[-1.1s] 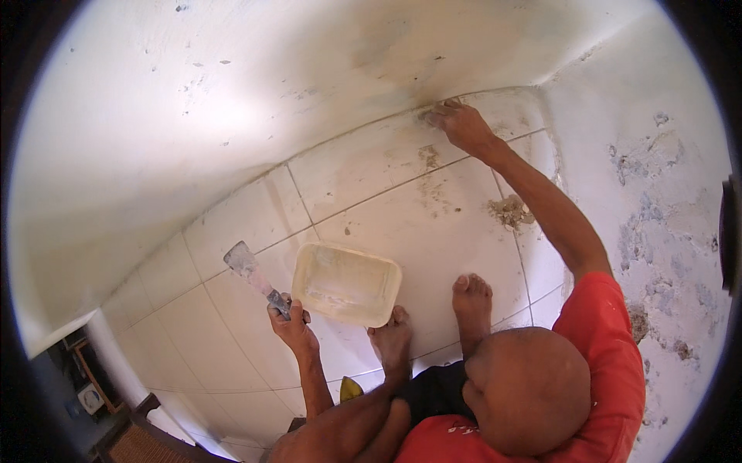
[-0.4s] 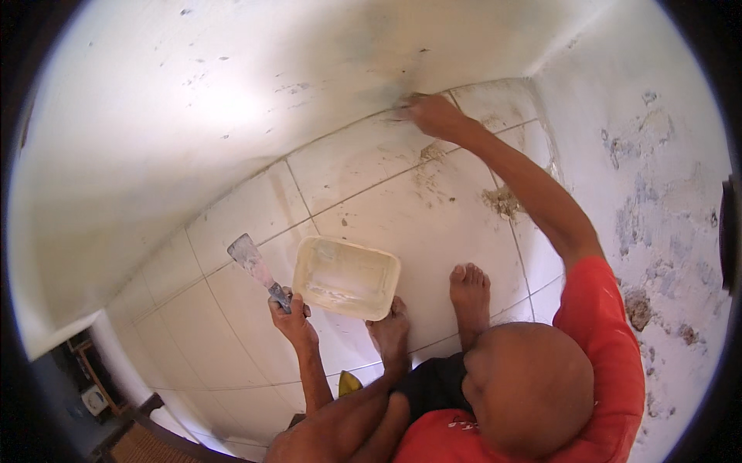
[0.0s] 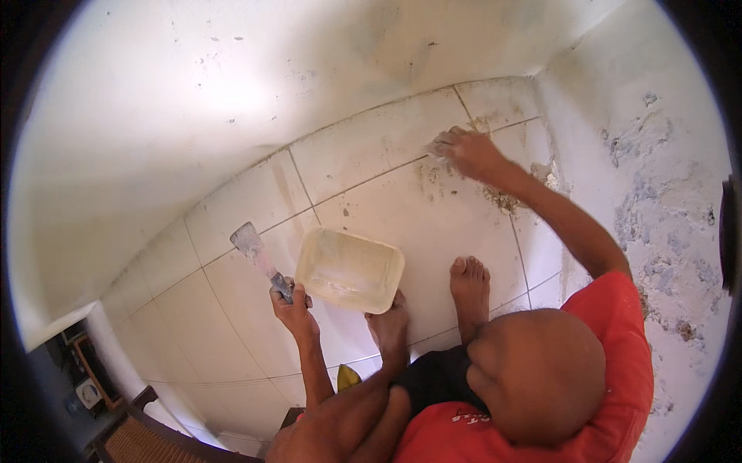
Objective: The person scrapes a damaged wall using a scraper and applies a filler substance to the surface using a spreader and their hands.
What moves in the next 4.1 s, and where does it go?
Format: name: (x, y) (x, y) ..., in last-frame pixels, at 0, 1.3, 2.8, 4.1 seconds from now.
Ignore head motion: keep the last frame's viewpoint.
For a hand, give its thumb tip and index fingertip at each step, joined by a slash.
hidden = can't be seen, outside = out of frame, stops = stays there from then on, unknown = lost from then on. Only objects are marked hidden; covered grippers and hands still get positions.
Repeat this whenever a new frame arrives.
metal scraper with dark handle: (260, 260) (255, 263) (265, 257) (269, 248)
small gray rag: (441, 148) (401, 113) (439, 97) (479, 157)
right hand: (448, 159)/(430, 147) (395, 131)/(396, 113) (447, 109)/(442, 108) (484, 170)/(475, 164)

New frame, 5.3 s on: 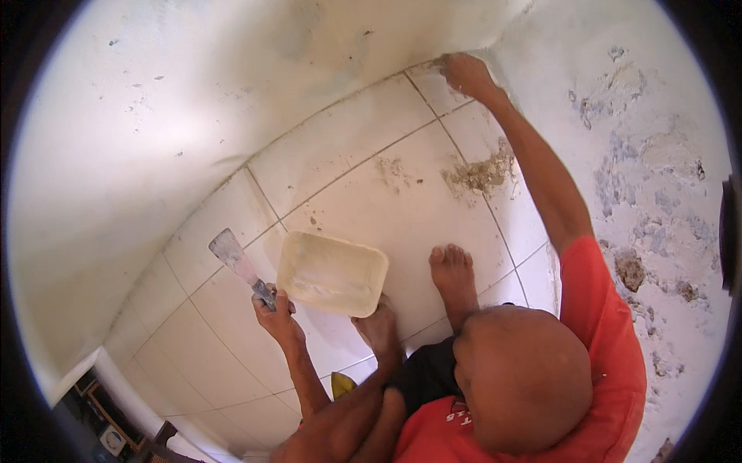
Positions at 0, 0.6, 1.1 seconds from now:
small gray rag: (443, 66) (455, 114) (447, 103)
right hand: (447, 73)/(436, 66) (452, 129)/(451, 118) (443, 124)/(444, 109)

